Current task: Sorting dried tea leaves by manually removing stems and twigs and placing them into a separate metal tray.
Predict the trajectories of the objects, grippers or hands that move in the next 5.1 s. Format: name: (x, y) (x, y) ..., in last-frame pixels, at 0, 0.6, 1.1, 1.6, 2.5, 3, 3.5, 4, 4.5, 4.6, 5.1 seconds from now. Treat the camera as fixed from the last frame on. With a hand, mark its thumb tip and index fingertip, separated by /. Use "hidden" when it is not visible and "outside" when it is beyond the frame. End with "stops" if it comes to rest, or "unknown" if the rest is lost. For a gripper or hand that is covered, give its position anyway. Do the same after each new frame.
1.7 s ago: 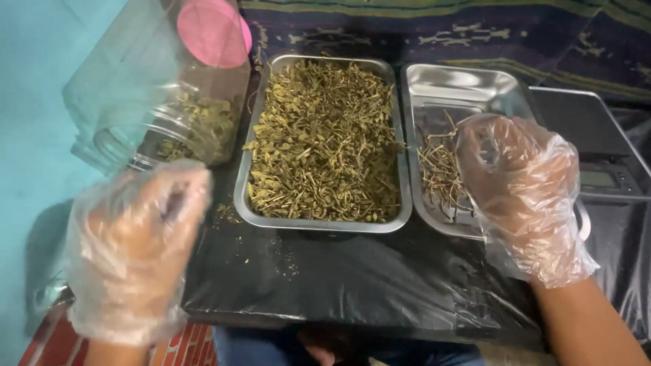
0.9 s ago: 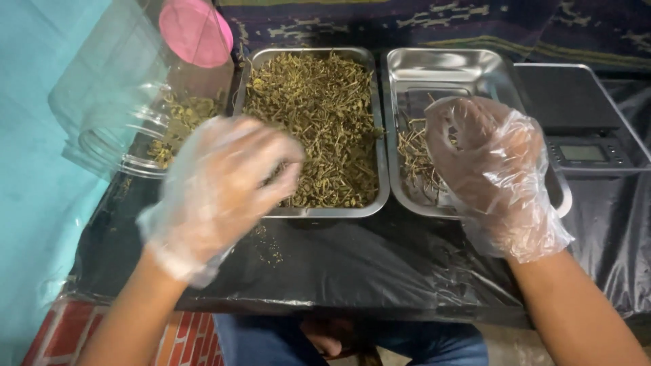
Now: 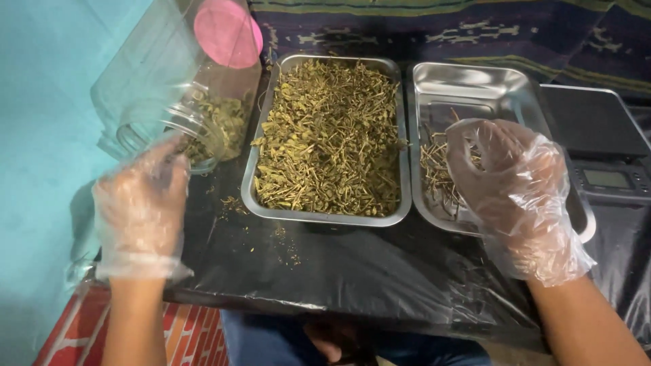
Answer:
left hand: (177, 154)/(182, 143) (206, 165)/(217, 146) (197, 174)/(208, 158) (336, 107)/(356, 90) (358, 153)/(329, 155) (357, 169)/(347, 157) (365, 155)/(361, 151) (362, 149)/(363, 147) (355, 137)/(362, 140) (353, 135)/(361, 138) (358, 158)/(371, 147)
right hand: (471, 126)/(472, 150) (471, 123)/(462, 131) (480, 127)/(475, 124) (436, 140)/(430, 148) (376, 157)/(372, 153) (391, 158)/(394, 146) (383, 150)/(386, 143) (381, 167)/(379, 167) (379, 191)/(379, 157) (381, 193)/(381, 167) (388, 198)/(386, 159)

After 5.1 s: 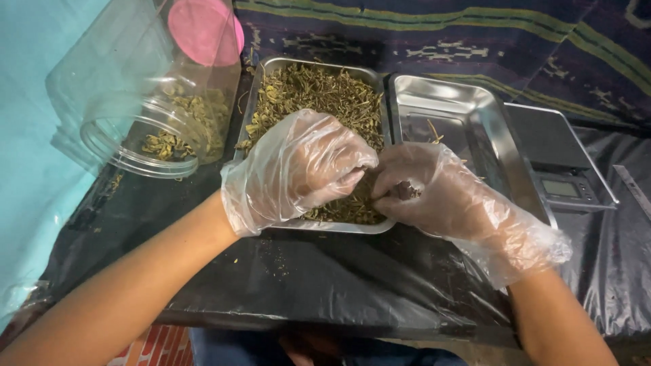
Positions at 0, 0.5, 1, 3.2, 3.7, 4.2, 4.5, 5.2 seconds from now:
small dried tea leaf: hidden hidden hidden hidden hidden (352, 171) (214, 160) hidden
left hand: (359, 169)/(371, 159) (361, 167)/(369, 163) (368, 186)/(377, 172) (261, 99)/(254, 119) (316, 155)/(310, 144) (307, 153)/(340, 149) (206, 165)/(203, 158) (209, 197)/(215, 199)
right hand: (377, 210)/(375, 171) (378, 203)/(374, 196) (376, 180)/(381, 185) (354, 176)/(349, 157) (336, 165)/(330, 159) (363, 173)/(370, 162) (355, 148)/(353, 149) (338, 168)/(335, 151)

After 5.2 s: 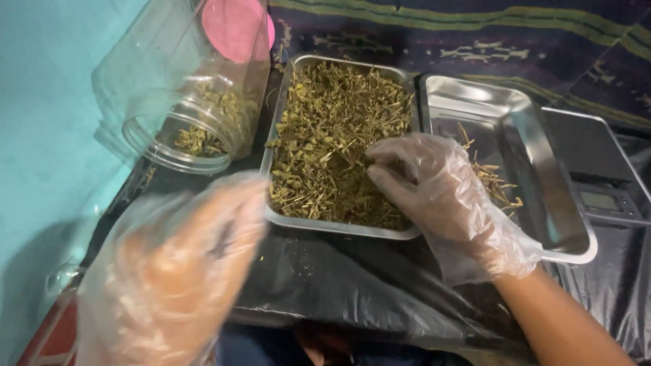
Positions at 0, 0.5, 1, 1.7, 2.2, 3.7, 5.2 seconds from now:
left hand: (247, 196)/(253, 198) (341, 106)/(365, 99) (341, 111)/(371, 117) (329, 113)/(361, 120) (327, 114)/(365, 123) (325, 112)/(357, 118) (318, 106)/(356, 122)
right hand: (371, 170)/(368, 153) (384, 149)/(383, 156) (401, 146)/(400, 149) (472, 164)/(470, 163) (372, 164)/(369, 167) (386, 153)/(381, 140) (405, 131)/(403, 128)

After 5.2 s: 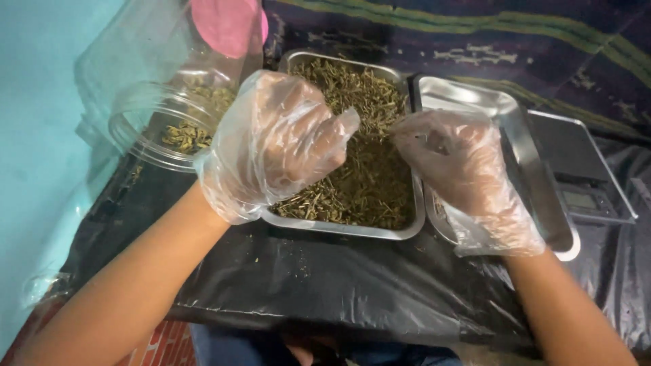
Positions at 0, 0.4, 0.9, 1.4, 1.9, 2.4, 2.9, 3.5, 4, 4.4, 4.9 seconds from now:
thin tea stem: (388, 135) (443, 104) hidden hidden hidden hidden hidden hidden hidden hidden hidden
left hand: (314, 108)/(357, 125) (323, 122)/(349, 129) (291, 124)/(305, 131) (268, 152)/(273, 161) (286, 159)/(295, 168) (285, 141)/(298, 153) (310, 108)/(337, 117) (331, 122)/(362, 126) (333, 124)/(366, 126) (333, 125)/(363, 126) (331, 124)/(353, 130)
right hand: (400, 133)/(398, 130) (456, 107)/(453, 113) (379, 163)/(378, 164) (399, 154)/(392, 154) (472, 143)/(465, 142) (360, 201)/(356, 156) (366, 137)/(342, 109) (389, 128)/(383, 126) (390, 123)/(384, 98) (384, 135)/(378, 122) (382, 140)/(370, 122)

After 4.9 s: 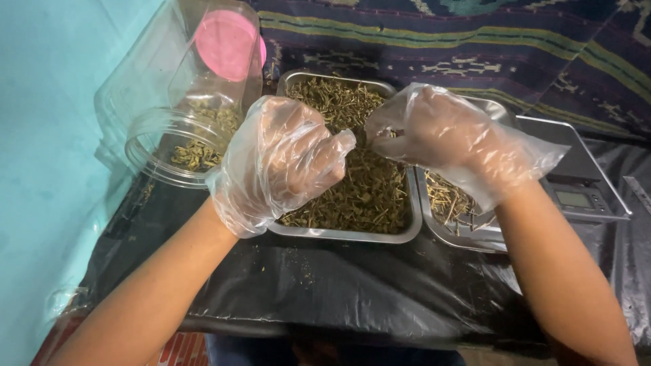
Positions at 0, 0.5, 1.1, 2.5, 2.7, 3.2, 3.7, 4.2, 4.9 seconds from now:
left hand: (326, 135)/(347, 140) (322, 134)/(344, 141) (327, 131)/(343, 149) (346, 148)/(361, 142) (356, 157)/(370, 145) (378, 172)/(388, 165) (266, 242)/(288, 156) (213, 154)/(200, 169) (367, 193)/(364, 169)
right hand: (375, 149)/(364, 133) (383, 146)/(377, 141) (407, 148)/(406, 146) (377, 184)/(375, 171) (379, 173)/(376, 170) (416, 193)/(400, 178) (405, 154)/(412, 156) (395, 169)/(395, 161) (392, 176)/(386, 176)

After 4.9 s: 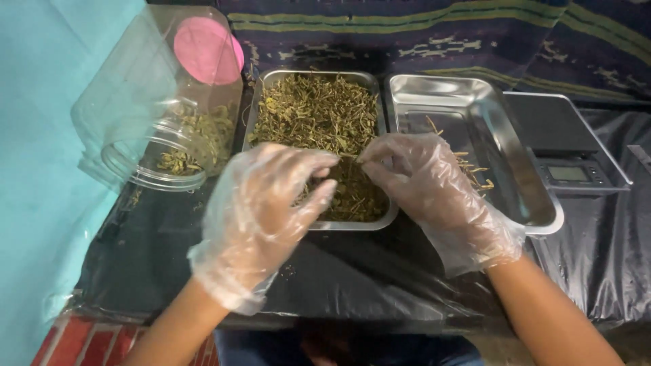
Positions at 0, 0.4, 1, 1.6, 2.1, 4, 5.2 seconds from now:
pinch of dried tea leaves: hidden hidden hidden hidden (309, 172) hidden (196, 188)
left hand: (331, 182)/(329, 158) (347, 163)/(347, 161) (161, 158)/(160, 166) (289, 190)/(283, 167) (297, 186)/(292, 186) (305, 146)/(306, 151) (185, 193)/(174, 173)

